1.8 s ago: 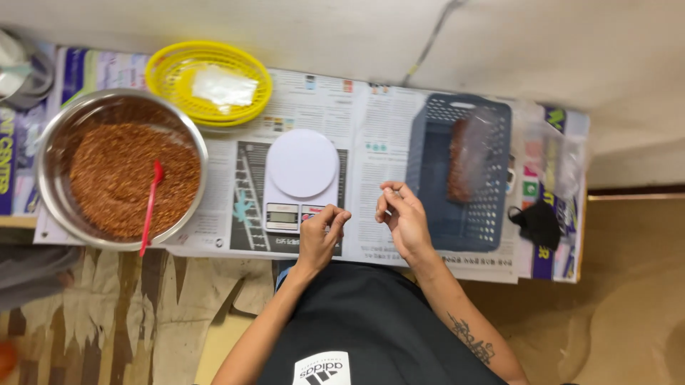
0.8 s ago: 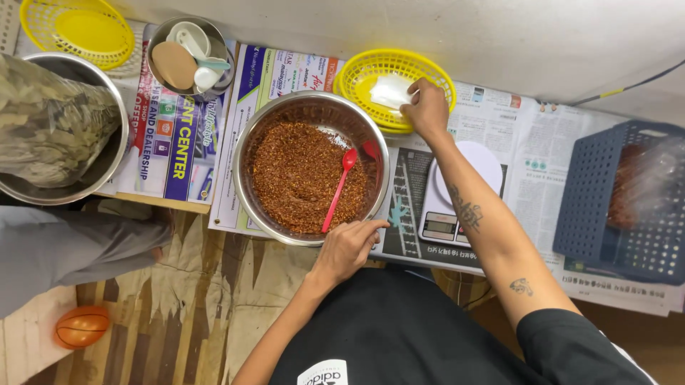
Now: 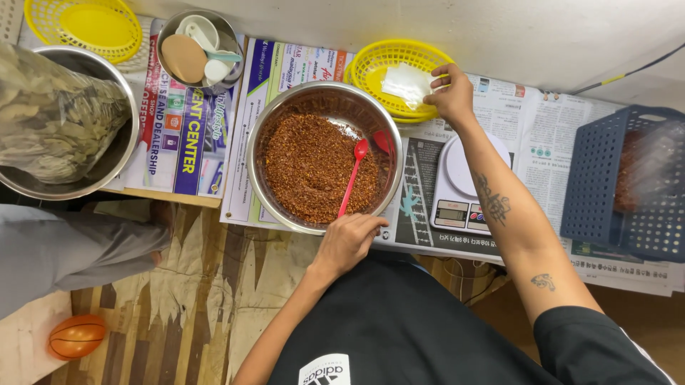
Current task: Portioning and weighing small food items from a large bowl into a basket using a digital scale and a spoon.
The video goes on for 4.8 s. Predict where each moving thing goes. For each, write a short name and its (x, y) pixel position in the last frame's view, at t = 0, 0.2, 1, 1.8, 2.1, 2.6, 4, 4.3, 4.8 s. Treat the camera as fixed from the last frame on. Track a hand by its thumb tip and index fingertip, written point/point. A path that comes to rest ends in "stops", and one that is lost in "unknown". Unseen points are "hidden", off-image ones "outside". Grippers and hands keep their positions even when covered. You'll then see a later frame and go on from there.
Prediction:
red plastic spoon: (352, 176) (352, 176) (352, 176) (352, 176) (352, 176) (361, 171) (373, 180) (384, 164) (351, 186)
small clear plastic pouch: (412, 84) (417, 86) (460, 132) (366, 228) (304, 210) (301, 180) (307, 170) (312, 165) (311, 173)
left hand: (375, 230)/(385, 224) (378, 233)/(389, 229) (418, 239)/(416, 224) (376, 217)/(376, 218) (309, 199)/(310, 200) (297, 159)/(305, 166) (324, 174)/(321, 170) (329, 175)/(326, 158) (328, 172)/(334, 172)
right hand: (426, 102)/(433, 77) (429, 101)/(442, 74) (448, 130)/(465, 109) (431, 233)/(431, 230) (370, 212)/(366, 218) (351, 204)/(350, 208) (392, 195)/(386, 193) (409, 194)/(404, 186) (361, 215)/(371, 205)

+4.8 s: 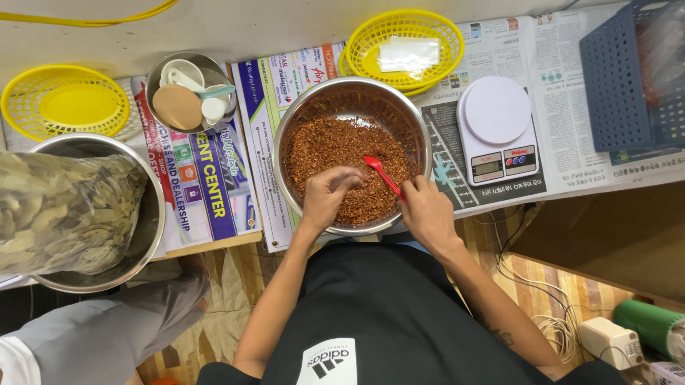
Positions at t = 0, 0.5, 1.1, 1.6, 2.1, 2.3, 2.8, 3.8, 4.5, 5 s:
red plastic spoon: (390, 183) (385, 182) (385, 182) (385, 182) (385, 182) (385, 182) (385, 182) (404, 160) (390, 154) (411, 140)
small clear plastic pouch: (346, 183) (355, 189) (361, 200) (372, 215) (365, 215) (360, 214) (363, 216) (330, 177) (333, 171) (335, 176)
left hand: (361, 176)/(366, 175) (369, 186)/(368, 179) (373, 202)/(369, 186) (369, 220)/(373, 209) (376, 225)/(363, 212) (369, 222)/(365, 201) (367, 231)/(362, 210) (334, 172)/(343, 173) (341, 178)/(331, 169) (345, 183)/(337, 169)
right hand: (400, 204)/(406, 192) (366, 187)/(366, 178) (364, 204)/(369, 183) (367, 219)/(367, 205) (377, 214)/(358, 188) (357, 237)/(350, 177) (353, 245)/(351, 184) (429, 168)/(418, 160) (402, 154)/(392, 153) (431, 150)/(422, 139)

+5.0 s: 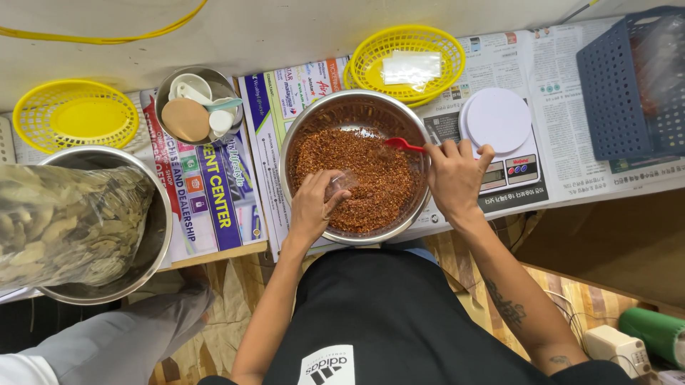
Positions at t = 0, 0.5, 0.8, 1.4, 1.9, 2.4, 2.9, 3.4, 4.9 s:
red plastic spoon: (417, 149) (398, 172) (411, 165) (404, 174) (399, 166) (383, 159) (403, 177) (379, 157) (406, 185)
small clear plastic pouch: (341, 185) (342, 183) (346, 178) (351, 178) (356, 173) (358, 168) (327, 169) (320, 186) (341, 193)
left hand: (352, 192)/(343, 178) (354, 192)/(343, 174) (356, 187)/(344, 168) (361, 190)/(349, 168) (365, 182)/(355, 159) (369, 176)/(362, 153) (340, 167)/(336, 154) (336, 181)/(333, 166) (334, 177)/(345, 162)
right hand: (435, 159)/(427, 148) (406, 175)/(399, 171) (423, 171)/(418, 164) (419, 179)/(415, 175) (418, 169)/(413, 164) (407, 158)/(399, 157) (426, 181)/(424, 182) (398, 151)/(392, 155) (419, 188)/(412, 187)

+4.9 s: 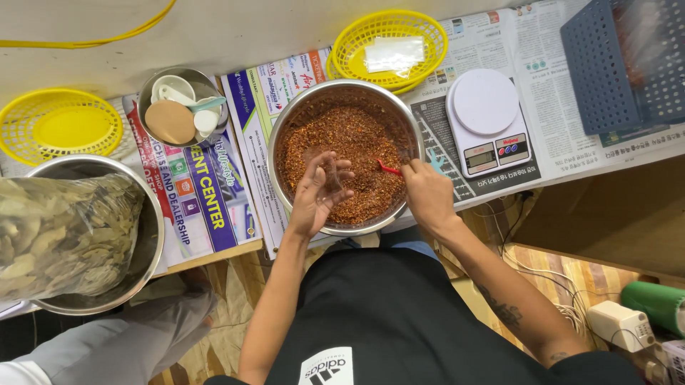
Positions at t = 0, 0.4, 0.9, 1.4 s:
red plastic spoon: (395, 171) (404, 137) (391, 152) (399, 158)
small clear plastic pouch: (331, 184) (327, 172) (336, 164) (343, 164)
left hand: (322, 168)/(333, 152) (339, 178)/(342, 155) (346, 171)/(338, 156) (348, 173)/(342, 157)
right hand: (410, 175)/(404, 174) (419, 146)/(415, 142) (401, 157)/(407, 156) (409, 160)/(417, 157)

